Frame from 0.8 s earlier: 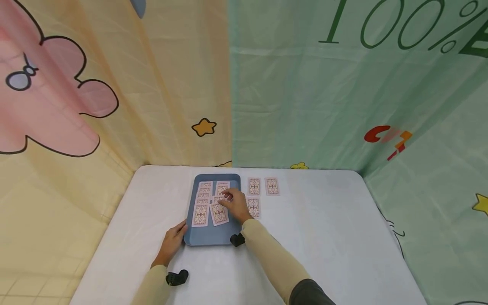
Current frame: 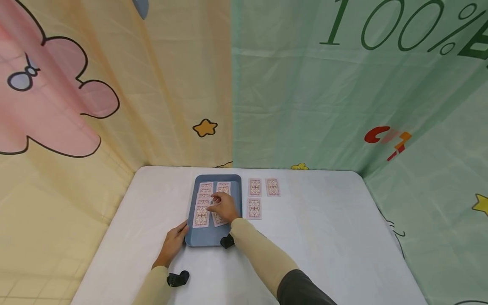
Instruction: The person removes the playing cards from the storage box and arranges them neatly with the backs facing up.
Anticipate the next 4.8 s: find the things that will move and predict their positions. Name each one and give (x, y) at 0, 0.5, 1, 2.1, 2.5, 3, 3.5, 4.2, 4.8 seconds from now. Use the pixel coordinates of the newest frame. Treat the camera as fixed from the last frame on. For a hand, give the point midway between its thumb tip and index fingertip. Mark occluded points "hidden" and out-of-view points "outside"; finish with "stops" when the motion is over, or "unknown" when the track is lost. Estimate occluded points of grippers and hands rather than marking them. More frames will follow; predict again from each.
pink-backed playing card: (201, 216) (201, 216) (201, 217) (201, 217) (200, 217) (202, 214) (214, 211) (233, 205) (251, 205)
right hand: (206, 204) (200, 207) (199, 210) (198, 213) (195, 212) (200, 204) (211, 202) (232, 195) (250, 196)

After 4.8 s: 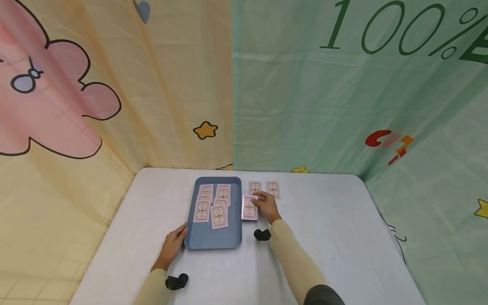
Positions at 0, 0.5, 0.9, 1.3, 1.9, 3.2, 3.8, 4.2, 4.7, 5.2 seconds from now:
pink-backed playing card: (250, 208) (262, 209) (270, 212) (272, 213) (273, 213) hidden (272, 213) stops
right hand: (250, 198) (263, 199) (270, 202) (273, 204) (275, 205) (252, 199) (225, 197) (213, 199) (204, 203) (200, 205)

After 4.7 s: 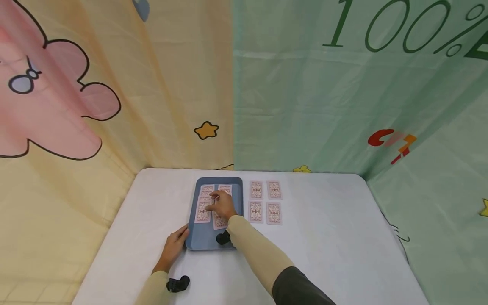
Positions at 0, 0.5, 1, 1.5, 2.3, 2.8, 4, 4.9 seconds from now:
pink-backed playing card: (203, 213) (203, 213) (202, 212) (202, 213) (202, 214) (202, 212) (239, 201) (270, 196)
right hand: (205, 203) (201, 206) (201, 206) (201, 207) (199, 209) (202, 204) (239, 191) (271, 186)

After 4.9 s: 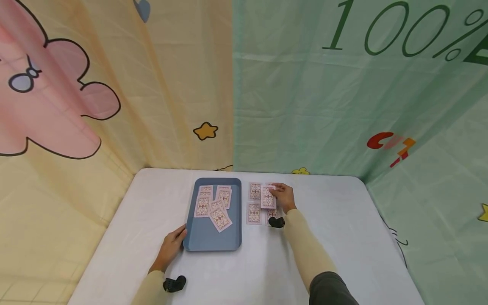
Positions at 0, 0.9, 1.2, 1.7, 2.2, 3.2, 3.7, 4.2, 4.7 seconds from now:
pink-backed playing card: (268, 197) (290, 192) stops
right hand: (269, 188) (293, 185) (293, 185) (293, 186) (273, 187) (220, 191) (207, 195) (202, 198) (201, 201)

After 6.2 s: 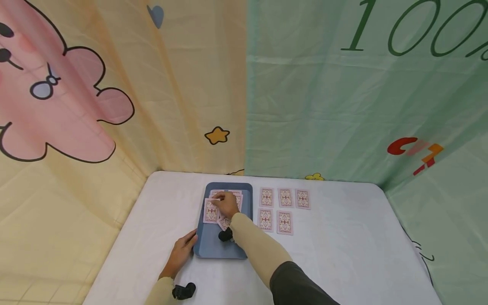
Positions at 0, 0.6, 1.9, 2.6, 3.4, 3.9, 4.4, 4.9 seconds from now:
pink-backed playing card: (211, 211) (214, 199) (271, 211) (299, 217) (306, 224) stops
right hand: (209, 201) (216, 190) (269, 199) (298, 205) (304, 213) (303, 212) (305, 212) (303, 208)

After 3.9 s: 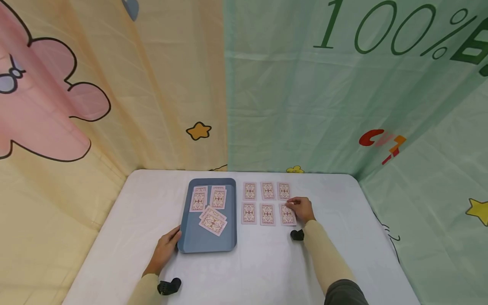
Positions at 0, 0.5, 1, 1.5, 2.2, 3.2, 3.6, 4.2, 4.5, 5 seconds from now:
right hand: (286, 205) (287, 204) (286, 201) (252, 194) (216, 190) (195, 195) (196, 198) (194, 200) (192, 196) (197, 190)

